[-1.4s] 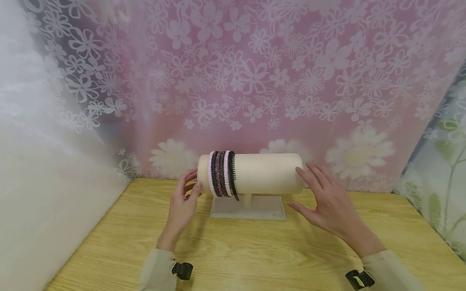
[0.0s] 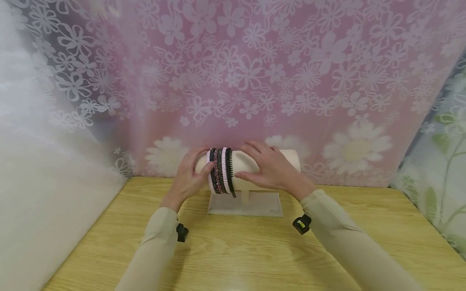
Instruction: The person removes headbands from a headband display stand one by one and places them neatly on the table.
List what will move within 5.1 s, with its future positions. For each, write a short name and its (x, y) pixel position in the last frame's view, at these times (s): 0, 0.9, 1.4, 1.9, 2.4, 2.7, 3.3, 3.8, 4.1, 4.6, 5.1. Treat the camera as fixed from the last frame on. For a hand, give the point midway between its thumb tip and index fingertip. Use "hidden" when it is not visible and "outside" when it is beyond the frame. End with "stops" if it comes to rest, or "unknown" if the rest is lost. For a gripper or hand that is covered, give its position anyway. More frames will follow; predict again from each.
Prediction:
black toothed headband: (229, 170) (229, 169) (229, 169) (234, 170) (236, 170) (241, 170) (247, 170) (251, 170) (253, 170) (257, 170) (262, 170)
right hand: (241, 161) (232, 161) (232, 163) (236, 165) (237, 165) (242, 166) (249, 166) (252, 167) (255, 166) (258, 166) (262, 165)

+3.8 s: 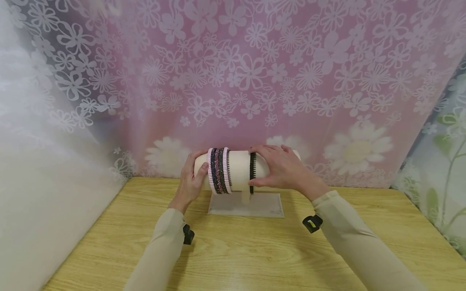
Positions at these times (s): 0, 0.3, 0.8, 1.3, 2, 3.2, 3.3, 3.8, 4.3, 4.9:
black toothed headband: (253, 171) (255, 170) (259, 170) (263, 170) (270, 170) (282, 170) (283, 170) (288, 170) (292, 170) (295, 169)
right hand: (253, 167) (256, 167) (260, 167) (264, 166) (270, 166) (282, 167) (283, 167) (288, 167) (292, 168) (293, 167)

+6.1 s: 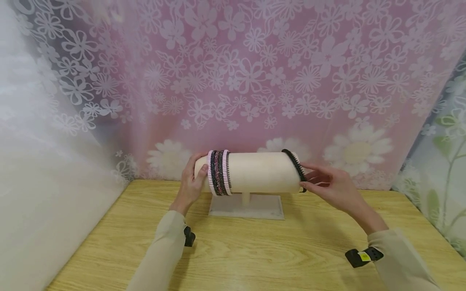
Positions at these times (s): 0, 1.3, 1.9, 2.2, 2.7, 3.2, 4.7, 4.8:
black toothed headband: (298, 167) (310, 170) (320, 177) (325, 182) (333, 191) (343, 199) (363, 208) (364, 209)
right hand: (305, 175) (320, 180) (331, 188) (338, 193) (347, 202) (356, 209) (381, 217) (383, 217)

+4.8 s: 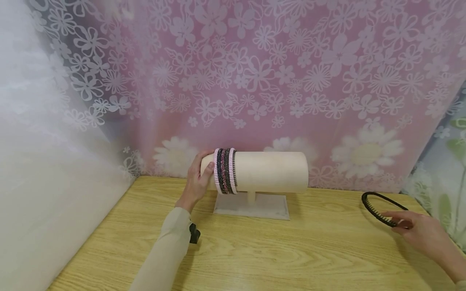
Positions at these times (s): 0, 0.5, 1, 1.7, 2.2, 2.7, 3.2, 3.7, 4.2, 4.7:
black toothed headband: (372, 212) (382, 216) (387, 219) (389, 219) (387, 218) (385, 217) (389, 219) stops
right hand: (392, 221) (402, 223) (410, 226) (412, 227) (413, 226) (405, 218) (384, 198) (369, 186) (349, 175) (329, 171)

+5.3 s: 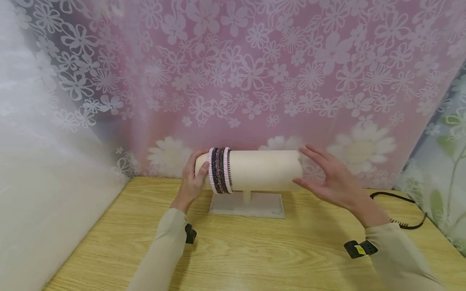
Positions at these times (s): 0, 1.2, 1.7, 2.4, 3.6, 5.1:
pink toothed headband: (226, 170) (226, 170) (226, 170) (225, 167) (232, 167) (239, 168)
right hand: (302, 166) (257, 157) (240, 156) (231, 157) (234, 160) (241, 163)

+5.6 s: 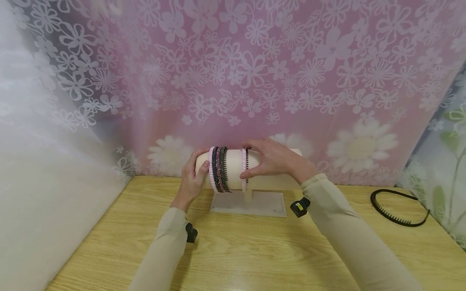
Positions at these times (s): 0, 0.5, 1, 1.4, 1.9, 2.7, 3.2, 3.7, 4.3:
pink toothed headband: (244, 167) (248, 167) (252, 167) (253, 167) (258, 167) (262, 167) (268, 168) (272, 167) (276, 168)
right hand: (246, 161) (249, 161) (254, 161) (255, 161) (260, 160) (264, 160) (270, 160) (274, 160) (279, 160)

